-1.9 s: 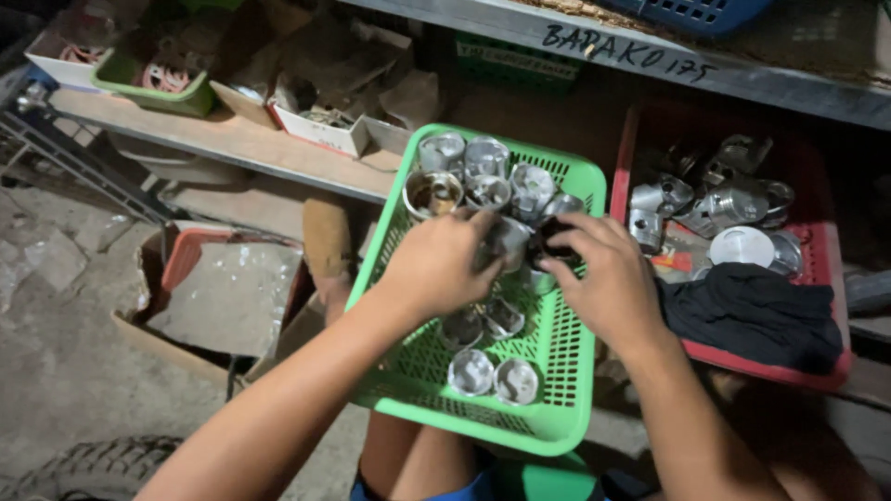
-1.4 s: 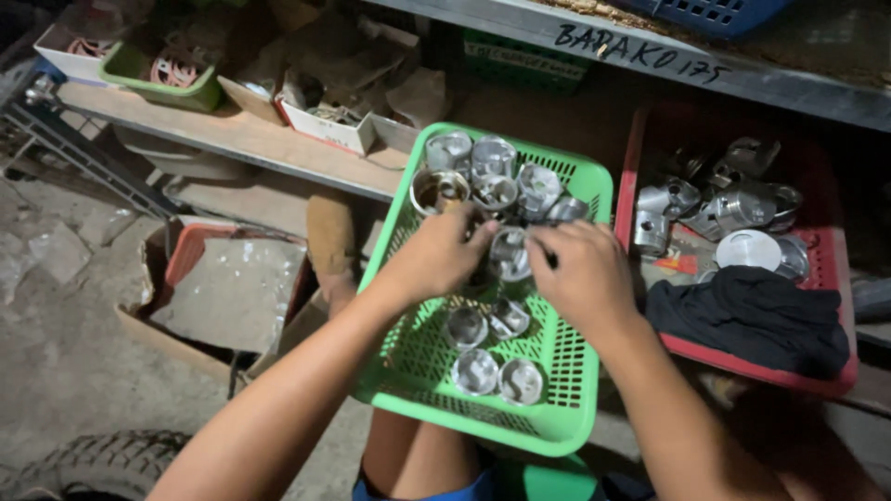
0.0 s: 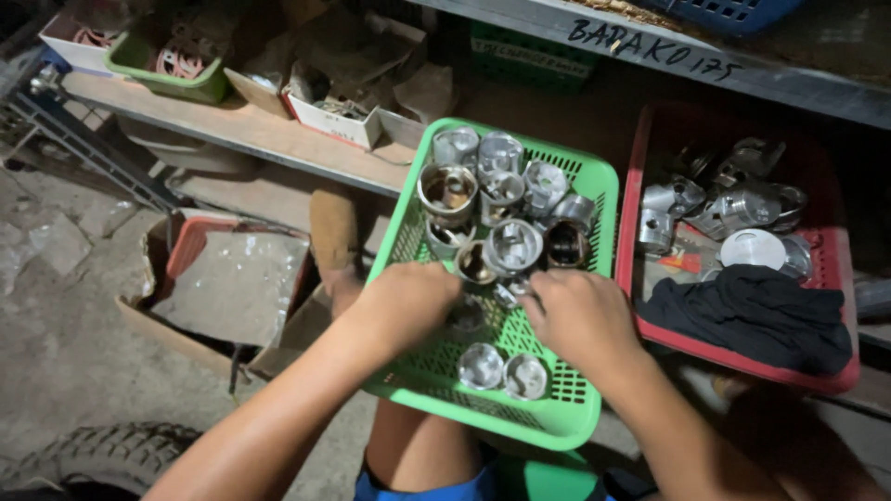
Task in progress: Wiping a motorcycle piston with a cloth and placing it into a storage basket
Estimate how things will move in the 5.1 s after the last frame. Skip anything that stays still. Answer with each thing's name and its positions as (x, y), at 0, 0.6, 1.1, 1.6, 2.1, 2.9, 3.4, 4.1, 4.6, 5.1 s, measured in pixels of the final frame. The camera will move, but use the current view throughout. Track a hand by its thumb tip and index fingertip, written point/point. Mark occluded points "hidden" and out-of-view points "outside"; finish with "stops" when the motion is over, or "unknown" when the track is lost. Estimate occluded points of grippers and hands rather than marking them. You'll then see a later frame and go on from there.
green plastic basket: (494, 283) (494, 283) (494, 283) (494, 283) (494, 283) (483, 285) (487, 282) (512, 202) (516, 173) (509, 177)
small grey piston: (464, 313) (440, 260) (439, 263) (464, 185) stops
small tilted silver piston: (512, 292) (538, 201) stops
small silver piston: (480, 366) (476, 365) (485, 308) (491, 306) (484, 304) (509, 216) stops
small silver piston: (526, 376) (526, 376) (526, 376) (522, 385) (531, 314) (560, 222) stops
left hand: (435, 301)/(439, 301) (428, 278)/(425, 287) (442, 302)/(436, 303) (470, 332)/(468, 337) (460, 324)/(457, 339) (446, 422)/(446, 397) (461, 424)/(464, 397) (492, 328)/(486, 300) (496, 291)/(487, 272) (551, 300)/(547, 291)
right hand: (530, 301)/(541, 297) (494, 389)/(485, 376) (505, 329)/(508, 325) (512, 407)/(521, 389) (533, 336)/(545, 325) (490, 455)/(500, 419) (509, 428)/(525, 423) (513, 334)/(529, 317) (519, 301)/(542, 284) (599, 301)/(595, 280)

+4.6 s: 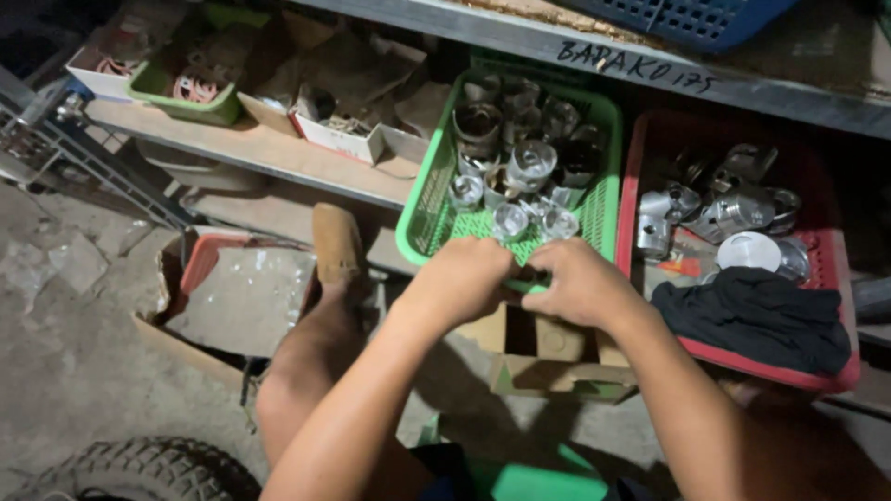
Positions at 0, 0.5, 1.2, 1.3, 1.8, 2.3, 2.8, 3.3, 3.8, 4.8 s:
black cloth: (755, 319) (755, 319) (735, 309) (729, 310) (730, 320) (755, 301) (707, 268) (678, 284) (689, 284) (704, 289)
large flat-topped silver piston: (749, 255) (749, 255) (749, 255) (749, 255) (756, 254) (715, 254) (679, 249) (680, 248) (688, 245) (695, 262)
left hand: (498, 295)/(490, 277) (552, 302)/(548, 294) (695, 308)/(696, 269) (689, 310)/(688, 263) (750, 291)/(716, 246) (713, 269)/(694, 240) (673, 229)/(675, 219) (674, 228)/(679, 213) (671, 229)/(681, 209) (685, 246)/(690, 225)
right hand: (521, 305)/(543, 288) (598, 302)/(594, 282) (737, 296)/(758, 286) (726, 286)/(778, 258) (726, 280)/(760, 264) (718, 267)/(732, 246) (689, 273)/(691, 258) (657, 301)/(665, 294) (647, 283)/(662, 281) (664, 284)/(672, 279)

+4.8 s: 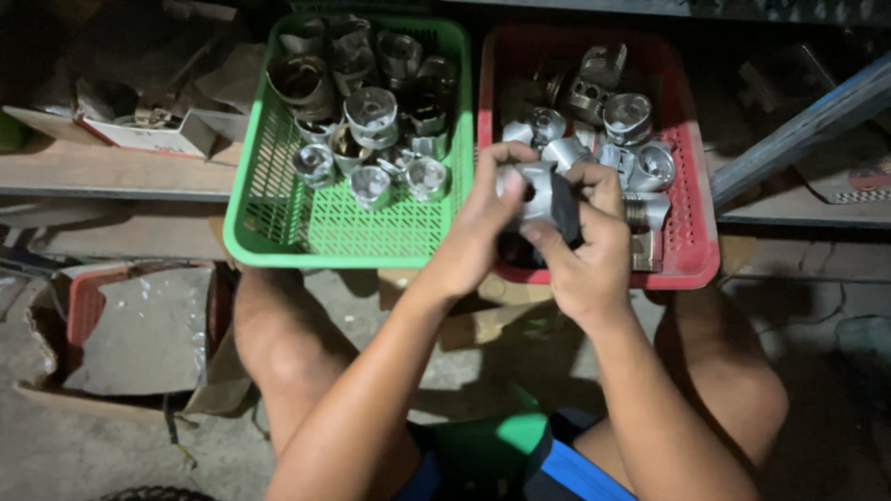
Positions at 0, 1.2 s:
black cloth: (551, 220) (568, 226)
left hand: (515, 180)/(532, 153) (550, 237)/(550, 134)
right hand: (521, 222)/(533, 214) (537, 218)/(540, 195)

